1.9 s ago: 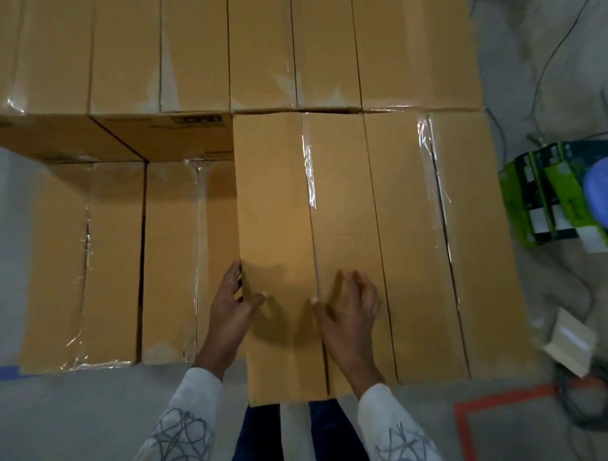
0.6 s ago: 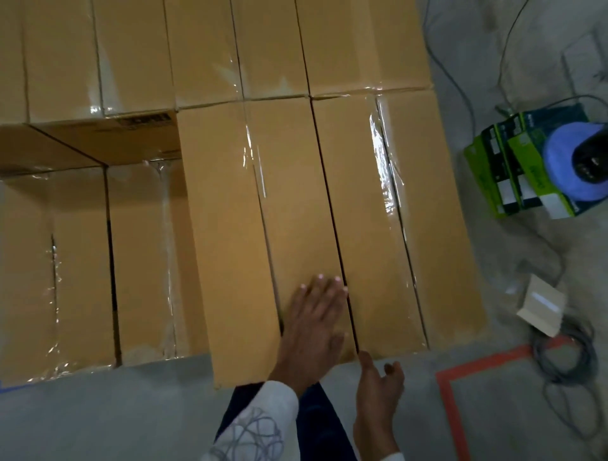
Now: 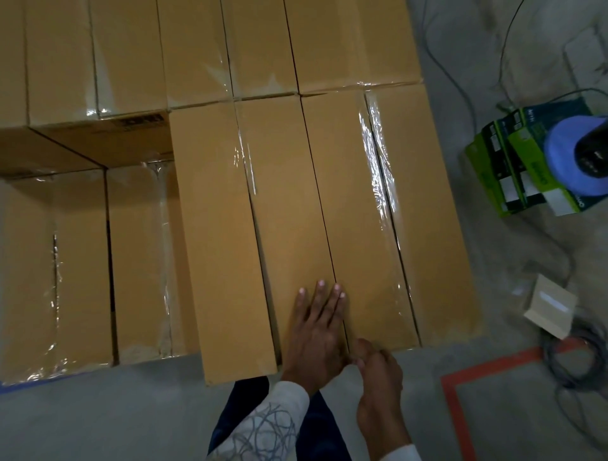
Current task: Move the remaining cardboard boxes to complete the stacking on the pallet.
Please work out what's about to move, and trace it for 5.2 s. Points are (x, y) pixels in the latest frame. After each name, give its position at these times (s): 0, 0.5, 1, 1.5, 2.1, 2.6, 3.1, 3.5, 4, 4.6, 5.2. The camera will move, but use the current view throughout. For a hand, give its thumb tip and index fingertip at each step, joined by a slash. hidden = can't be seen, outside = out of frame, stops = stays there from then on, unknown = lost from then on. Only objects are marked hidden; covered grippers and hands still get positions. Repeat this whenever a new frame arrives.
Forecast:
long taped brown cardboard box: (258, 233) (259, 234) (269, 225) (269, 225) (269, 225) (269, 225) (269, 225) (269, 225) hidden hidden hidden
left hand: (358, 355)/(338, 297) (350, 340)/(341, 295) (332, 456)/(298, 370) outside outside unknown
right hand: (352, 336)/(356, 340) (341, 333)/(357, 334) (348, 416)/(334, 411) outside outside unknown

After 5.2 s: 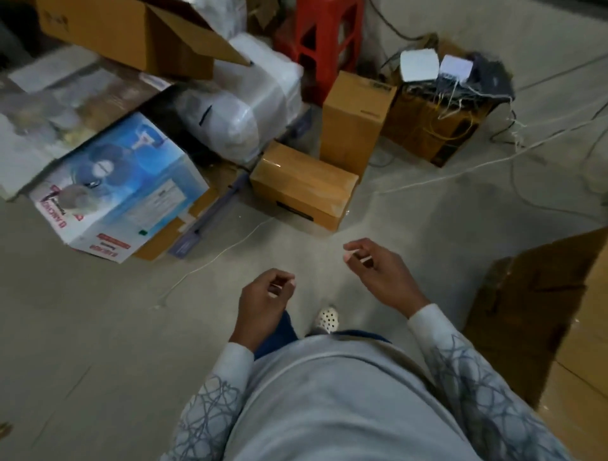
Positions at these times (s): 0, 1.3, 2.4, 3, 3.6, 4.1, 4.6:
long taped brown cardboard box: (354, 122) (354, 122) (344, 142) (341, 170) (347, 153) (354, 151) (398, 205)
left hand: (291, 283)/(294, 283) (376, 49)/(381, 40) (343, 92)/(337, 98) (341, 113)/(330, 119) (332, 119)/(318, 121) (358, 79)/(351, 80) (473, 128)/(455, 122)
right hand: (346, 255)/(344, 249) (403, 26)/(399, 27) (378, 96)/(377, 103) (365, 125)/(379, 139) (362, 132)/(375, 139) (389, 117)/(385, 140) (444, 214)/(433, 245)

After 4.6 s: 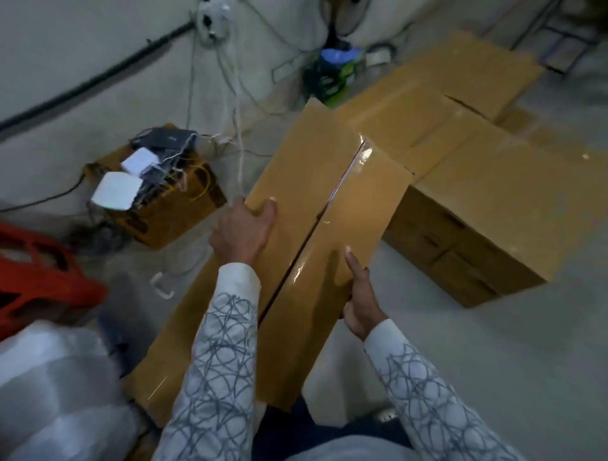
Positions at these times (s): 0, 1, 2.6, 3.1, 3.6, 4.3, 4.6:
long taped brown cardboard box: (290, 266) outside outside outside outside outside outside
left hand: (270, 197)/(249, 204) outside outside outside outside outside outside
right hand: (343, 246)/(350, 255) outside outside outside outside outside outside

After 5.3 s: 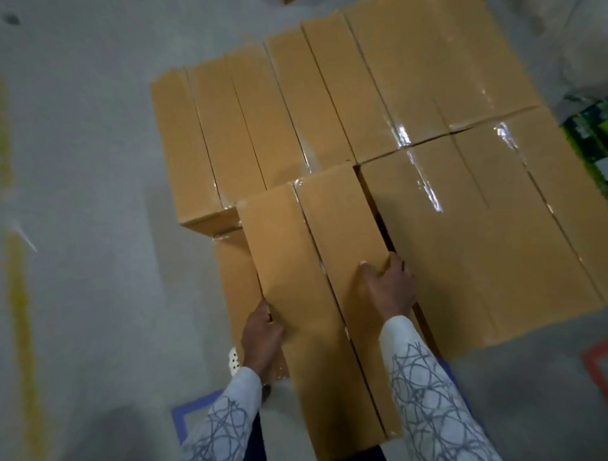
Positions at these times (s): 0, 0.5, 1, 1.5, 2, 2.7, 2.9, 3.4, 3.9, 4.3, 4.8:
long taped brown cardboard box: (334, 304) (353, 293) (352, 288) (350, 278) (349, 275) (349, 275) (349, 277) (344, 266) (345, 268) (347, 274) (348, 273)
left hand: (285, 312)/(281, 287) (320, 304)/(307, 284) (340, 353)/(318, 326) (325, 331)/(302, 300) (322, 323)/(298, 294) (314, 318)/(298, 293) (313, 303)/(292, 278) (316, 210)/(304, 187) (307, 263)/(277, 260) (305, 269)/(296, 265) (303, 266)/(287, 264)
right hand: (363, 259)/(393, 250) (369, 278)/(379, 260) (407, 365)/(448, 390) (404, 361)/(414, 365) (400, 352)/(420, 357) (398, 353)/(419, 348) (396, 353)/(418, 347) (353, 356)/(385, 336) (360, 260)/(374, 243) (353, 245)/(375, 227) (360, 226)/(379, 215)

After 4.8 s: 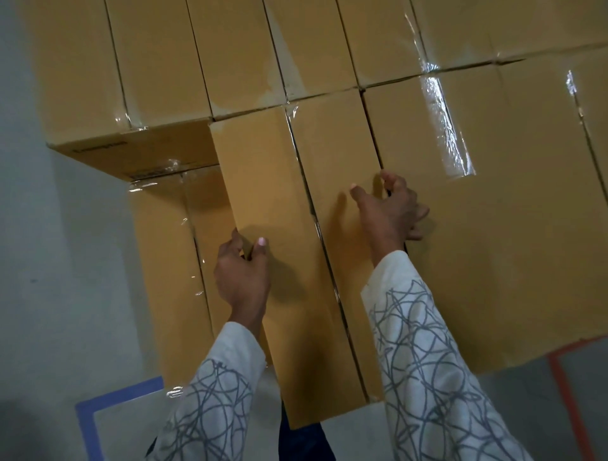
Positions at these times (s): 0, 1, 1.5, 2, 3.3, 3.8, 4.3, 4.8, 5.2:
long taped brown cardboard box: (325, 252) (317, 217) (319, 226) (320, 228) (325, 248) stops
left hand: (259, 237)/(234, 232) (381, 357)/(378, 313) (383, 397)/(413, 360) (396, 393)/(424, 359) (404, 398)/(445, 369) (401, 396)/(445, 370) (401, 394)/(444, 370) (529, 369)/(561, 346) (535, 358)/(573, 325)
right hand: (355, 183)/(384, 171) (384, 361)/(419, 346) (403, 382)/(423, 382) (404, 381)/(452, 381) (401, 382)/(446, 373) (399, 386)/(443, 373) (396, 380)/(446, 372) (552, 372)/(575, 374) (566, 336)/(587, 337)

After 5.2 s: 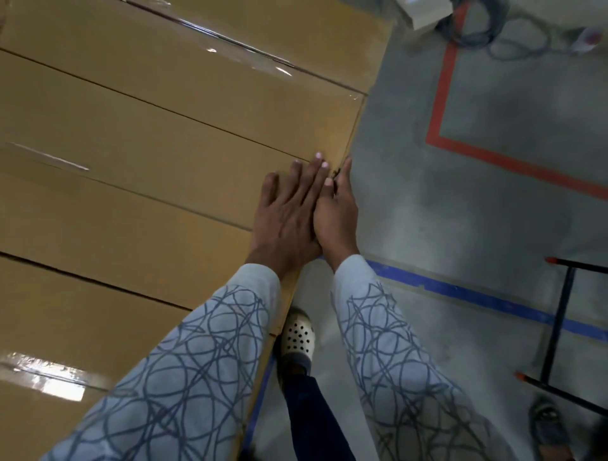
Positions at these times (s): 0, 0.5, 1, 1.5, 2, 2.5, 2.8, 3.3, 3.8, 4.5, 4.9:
left hand: (328, 226)/(319, 168) (331, 224)/(321, 165) (327, 224)/(322, 164) (331, 301)/(311, 243) outside outside unknown
right hand: (328, 181)/(348, 158) (330, 181)/(346, 157) (331, 179)/(343, 156) (325, 264)/(337, 249) outside outside unknown

